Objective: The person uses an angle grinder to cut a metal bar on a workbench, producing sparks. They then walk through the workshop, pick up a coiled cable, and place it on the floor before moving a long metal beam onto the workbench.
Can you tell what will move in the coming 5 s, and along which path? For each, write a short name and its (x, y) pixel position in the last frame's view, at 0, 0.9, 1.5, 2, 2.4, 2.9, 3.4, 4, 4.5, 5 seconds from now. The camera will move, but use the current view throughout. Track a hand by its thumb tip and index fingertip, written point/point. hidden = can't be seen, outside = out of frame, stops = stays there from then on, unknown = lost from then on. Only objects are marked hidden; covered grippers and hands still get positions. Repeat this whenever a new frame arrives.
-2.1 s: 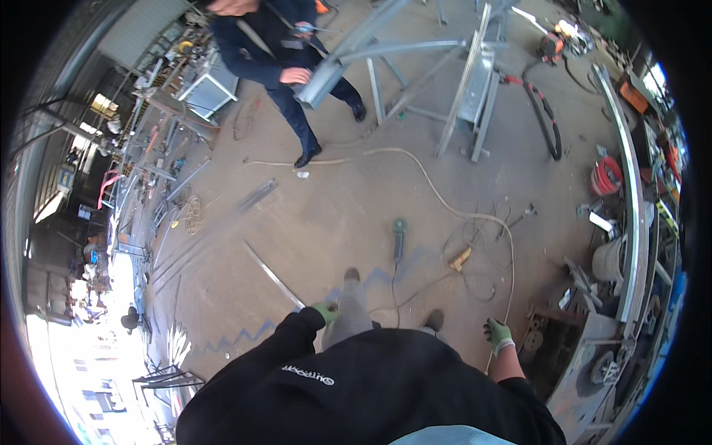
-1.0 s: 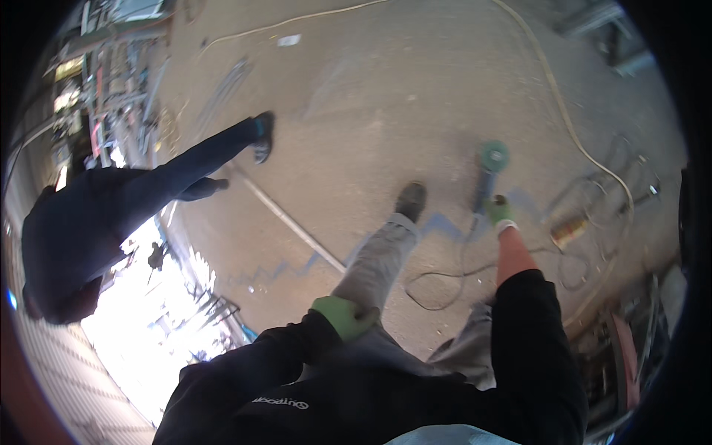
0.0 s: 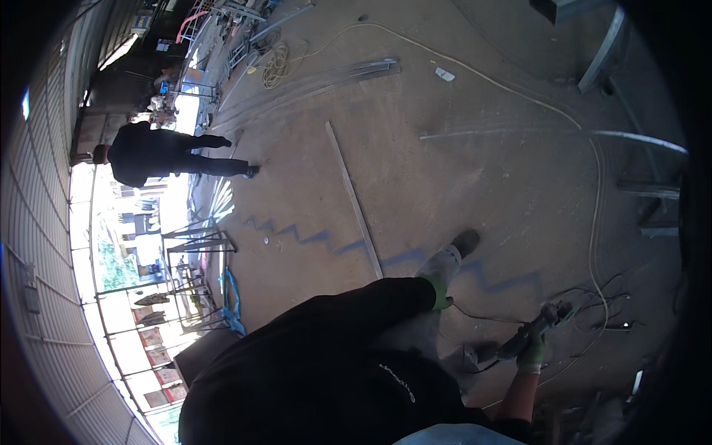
angle grinder with black cord: (534, 329) outside outside outside outside outside outside outside outside outside
left hand: (451, 301)/(436, 295) (355, 349)/(349, 347) (357, 339)/(358, 328) (321, 342)/(318, 335) (341, 357)/(342, 347) (334, 360)/(334, 346) (360, 421)/(369, 412) outside outside outside
right hand: (534, 328)/(534, 322) (580, 420)/(584, 400) outside outside outside outside outside outside outside outside

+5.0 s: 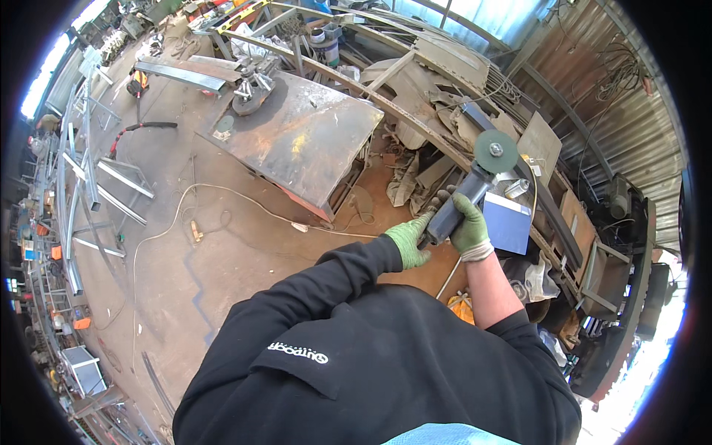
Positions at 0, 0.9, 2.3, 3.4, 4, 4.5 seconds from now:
angle grinder with black cord: (468, 189) (394, 112) (391, 114) (387, 112) stops
left hand: (431, 254)/(427, 210) (392, 156)/(372, 139) (376, 304)/(365, 316) (379, 301)/(368, 316) stops
right hand: (459, 199)/(452, 189) (386, 114)/(384, 117) (401, 122)/(401, 119) stops

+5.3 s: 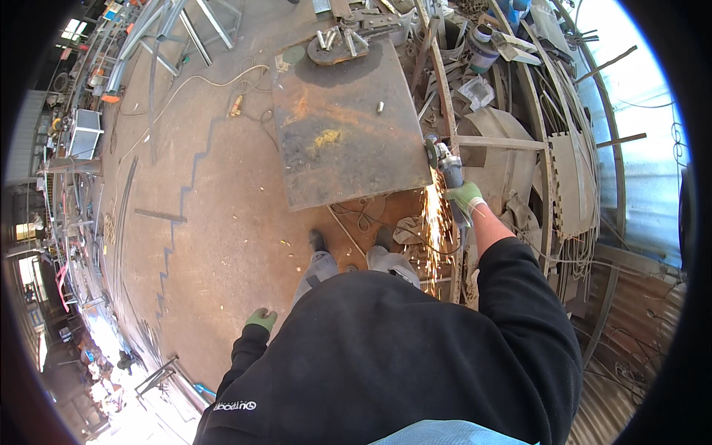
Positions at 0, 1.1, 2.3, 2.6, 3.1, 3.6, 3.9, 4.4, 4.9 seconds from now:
angle grinder with black cord: (451, 174) (451, 174) (452, 175) (470, 187) (454, 158) (368, 159) (283, 181) (198, 192) (184, 180)
left hand: (274, 313)/(264, 312) (275, 313)/(265, 312) (275, 313)/(265, 312) (278, 306)/(269, 304) (352, 229)/(346, 203) (349, 216)/(350, 190) (275, 235)/(270, 212) (211, 282)/(199, 267) (212, 288)/(207, 278)
right hand: (447, 194)/(453, 191) (447, 194)/(454, 192) (449, 196)/(456, 197) (461, 199)/(462, 200) (442, 163)/(439, 165) (361, 158)/(361, 161) (283, 175)/(286, 182) (190, 193)/(197, 196) (175, 177)/(182, 184)

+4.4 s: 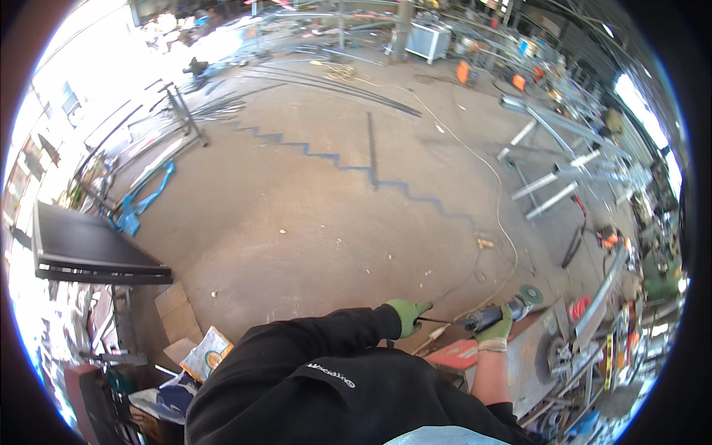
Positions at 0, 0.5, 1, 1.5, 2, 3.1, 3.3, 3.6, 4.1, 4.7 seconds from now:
angle grinder with black cord: (503, 311) (503, 284) (521, 275) (492, 220) hidden (371, 137) (382, 131) (400, 126) (435, 127) (446, 200)
extension cable with orange socket: (485, 243) (485, 243) (485, 243) (485, 243) (485, 243) (484, 242) (483, 247) (463, 277) (330, 302) (257, 232)
left hand: (418, 324)/(428, 304) (390, 306)/(393, 292) (406, 289)/(403, 287) (449, 182)/(455, 194) (426, 97)/(435, 106) (339, 78)/(342, 92) (359, 70)/(361, 84) (394, 76)/(392, 94) (444, 105)/(440, 113) (482, 142)/(475, 156)
right hand: (503, 303)/(495, 304) (506, 274)/(496, 278) (525, 265)/(516, 268) (499, 208)/(493, 210) (410, 166)/(399, 176) (492, 271)/(492, 274) (480, 276)/(480, 280) (424, 283)/(422, 289) (280, 237)/(273, 244) (224, 224)/(223, 228)

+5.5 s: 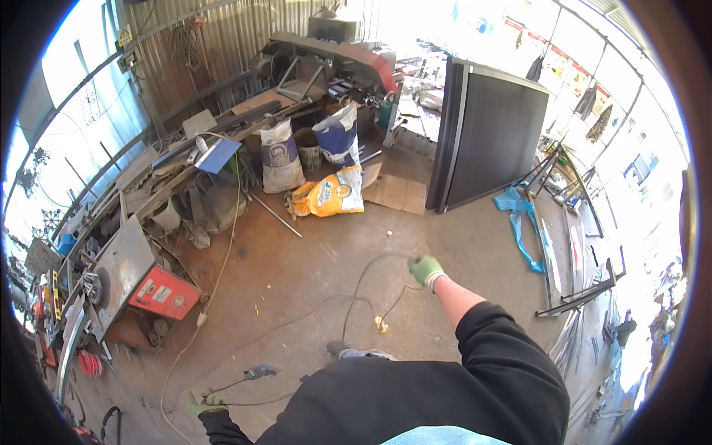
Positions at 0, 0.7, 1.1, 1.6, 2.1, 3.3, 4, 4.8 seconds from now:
angle grinder with black cord: (261, 372) (239, 408) (237, 416) (246, 412) (245, 412) (256, 405) (313, 343) (466, 303)
extension cable with orange socket: (380, 325) (370, 319) (379, 314) (363, 312) (334, 320) (336, 314) stops
left hand: (183, 393)/(201, 393) (177, 423)/(192, 421) (176, 434)/(189, 430) (182, 437)/(194, 433) (181, 437)/(196, 433) (198, 414)/(215, 418) (315, 346)/(319, 354) (421, 304)/(417, 284)
right hand: (412, 261)/(414, 260) (416, 246)/(412, 246) (421, 233)/(415, 231) (401, 235)/(396, 235) (392, 235)/(399, 229) (436, 338)/(441, 345) (407, 331)/(405, 343) (479, 283)/(475, 292)

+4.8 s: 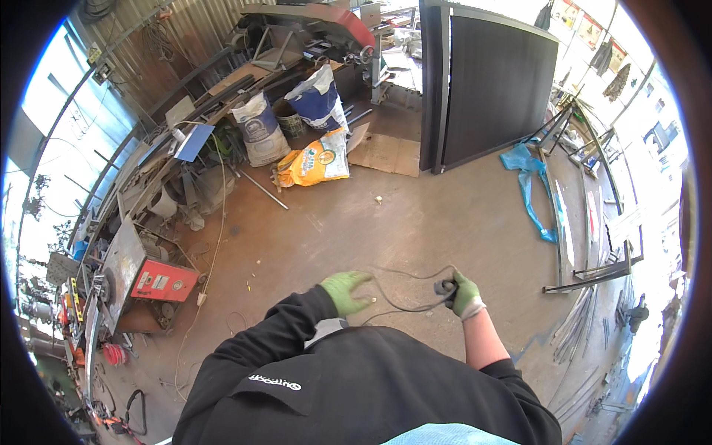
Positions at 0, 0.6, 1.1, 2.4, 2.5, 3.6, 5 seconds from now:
angle grinder with black cord: (445, 288) (450, 279) (423, 195) (369, 121) (368, 121) (367, 121) hidden
left hand: (366, 300)/(367, 275) (283, 288)/(277, 290) (270, 262)/(266, 267) (278, 250)/(280, 259) (277, 249)/(279, 258) (282, 222)/(277, 236) (293, 296)/(299, 305)
right hand: (454, 270)/(449, 281) (487, 262)/(483, 268) (455, 173)/(453, 178) (392, 112)/(392, 115) (392, 114)/(392, 117) (401, 140)/(402, 146) (332, 133)/(335, 139)

